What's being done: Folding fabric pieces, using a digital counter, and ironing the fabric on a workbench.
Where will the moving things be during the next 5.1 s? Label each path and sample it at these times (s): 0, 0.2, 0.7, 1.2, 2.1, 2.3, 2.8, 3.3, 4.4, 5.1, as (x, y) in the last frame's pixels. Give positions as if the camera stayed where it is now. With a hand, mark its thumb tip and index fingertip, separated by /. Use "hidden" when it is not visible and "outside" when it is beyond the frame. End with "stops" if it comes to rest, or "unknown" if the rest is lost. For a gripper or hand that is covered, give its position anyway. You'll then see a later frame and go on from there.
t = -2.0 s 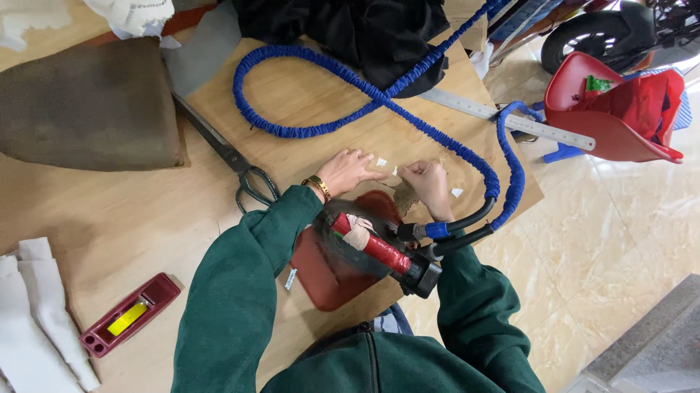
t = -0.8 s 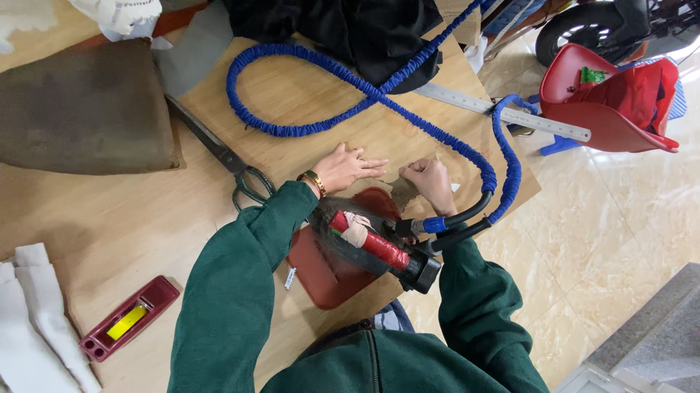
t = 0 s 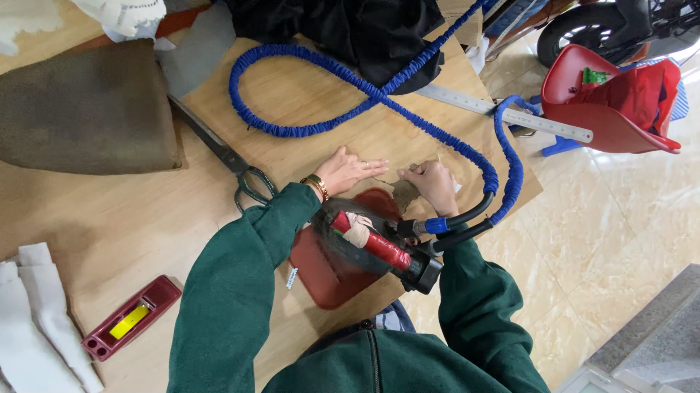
dark red tape dispenser with yellow roll: (132, 318) (132, 318) (132, 318) (132, 318) (132, 318) (134, 323) (148, 309) (152, 305) (135, 316) (135, 316)
strip of clear tape: hidden hidden hidden hidden hidden hidden hidden (180, 269) hidden (378, 175)
left hand: (356, 171)/(389, 169) (354, 173)/(388, 168) (357, 172)/(387, 167) (359, 171)/(381, 165) (136, 326)/(77, 308) (155, 340)/(89, 323) (161, 328)/(116, 316) (159, 327)/(117, 314) (177, 295)/(158, 271) (365, 164)/(377, 157)
right hand: (397, 172)/(412, 182) (401, 172)/(424, 184) (420, 178)/(436, 178) (406, 175)/(386, 167) (306, 344)/(298, 335) (158, 331)/(143, 320) (135, 312)/(148, 305) (182, 264)/(193, 264) (439, 315)/(442, 321) (385, 169)/(388, 179)

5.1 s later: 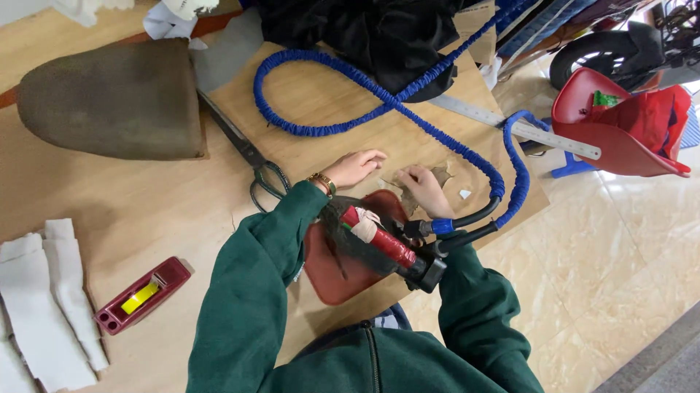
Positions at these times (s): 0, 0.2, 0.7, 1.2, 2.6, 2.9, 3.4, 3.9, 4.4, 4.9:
left hand: (375, 164)/(387, 159) (390, 160)/(397, 157) (369, 156)/(384, 156) (387, 177)/(384, 161) (387, 175)/(379, 158) (385, 177)/(370, 147) (367, 164)/(358, 151) (360, 169)/(383, 173) (348, 168)/(367, 155) (199, 277)/(166, 249)
right hand: (394, 171)/(396, 181) (397, 170)/(395, 177) (401, 177)/(404, 179) (397, 180)/(405, 183) (398, 186)/(419, 185) (399, 186)/(426, 181) (410, 192)/(435, 178) (409, 198)/(392, 183) (440, 292)/(435, 286) (361, 240)/(347, 208)

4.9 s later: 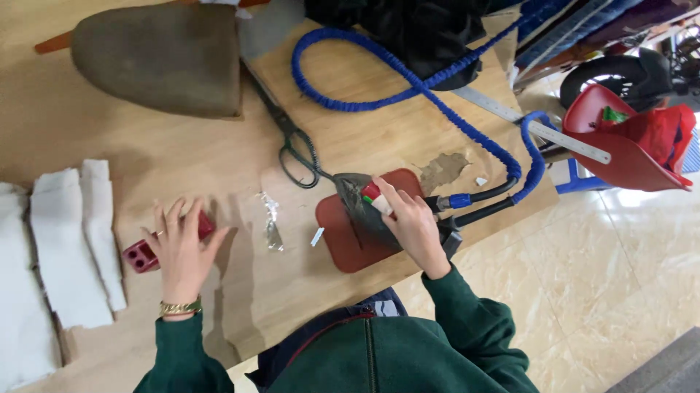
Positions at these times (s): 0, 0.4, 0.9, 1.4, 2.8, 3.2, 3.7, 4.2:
dark red tape dispenser with yellow roll: (159, 245) (182, 240) (186, 238) (187, 237) (171, 244) stops
strip of clear tape: hidden hidden hidden (192, 223) hidden (462, 178) (463, 179) (468, 174)
left hand: (229, 229)/(203, 197) (202, 265)/(150, 219) (195, 256)/(153, 227) (193, 255)/(155, 226) (398, 169)/(408, 154) (435, 178)/(445, 170) (430, 174)/(450, 180) (461, 193)/(457, 188)
right hand: (383, 211)/(375, 177) (356, 227)/(356, 190) (170, 238)/(181, 234) (192, 222)/(199, 218) (492, 248)/(499, 245) (468, 187)/(472, 184) (469, 170)/(477, 170) (473, 171)/(481, 168)

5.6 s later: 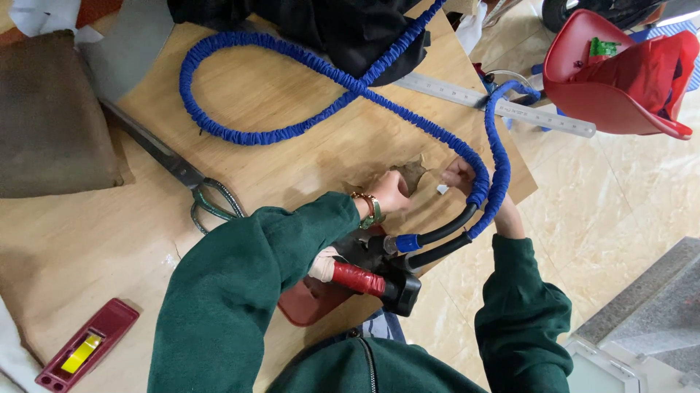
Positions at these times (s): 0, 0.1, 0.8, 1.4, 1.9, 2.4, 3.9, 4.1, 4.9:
left hand: (410, 204)/(408, 201) (409, 205)/(405, 201) (400, 206)/(398, 195) (400, 198)/(391, 181) (399, 203)/(390, 185) (392, 184)/(391, 185) (396, 207)/(393, 187) (395, 203)/(393, 187) (327, 217)/(323, 205)
right hand: (440, 178)/(443, 177) (442, 179)/(446, 177) (431, 183)/(439, 180) (421, 170)/(431, 167) (420, 173)/(428, 169) (419, 170)/(430, 166) (399, 192)/(430, 176) (402, 179)/(433, 169) (427, 246)/(429, 248)

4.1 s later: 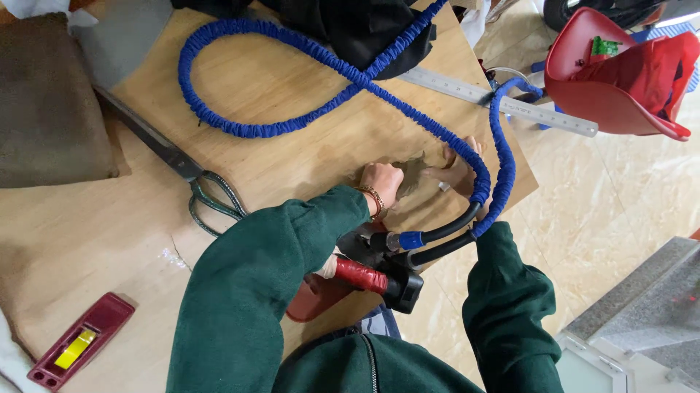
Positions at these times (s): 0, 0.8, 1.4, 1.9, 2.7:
steam iron with red handle: (358, 272) (358, 272) (335, 274) (360, 202) (312, 166)
red silicone iron rest pad: (318, 295) (318, 295) (303, 280) (308, 202) (265, 152)
left hand: (394, 201)/(393, 185) (329, 216)/(325, 204) (330, 317)/(314, 305) (310, 250)/(295, 241) (266, 192)/(243, 179)
right hand: (403, 177)/(434, 168) (428, 246)/(429, 248) (319, 283)/(327, 257) (339, 210)/(341, 175) (273, 168)/(282, 122)

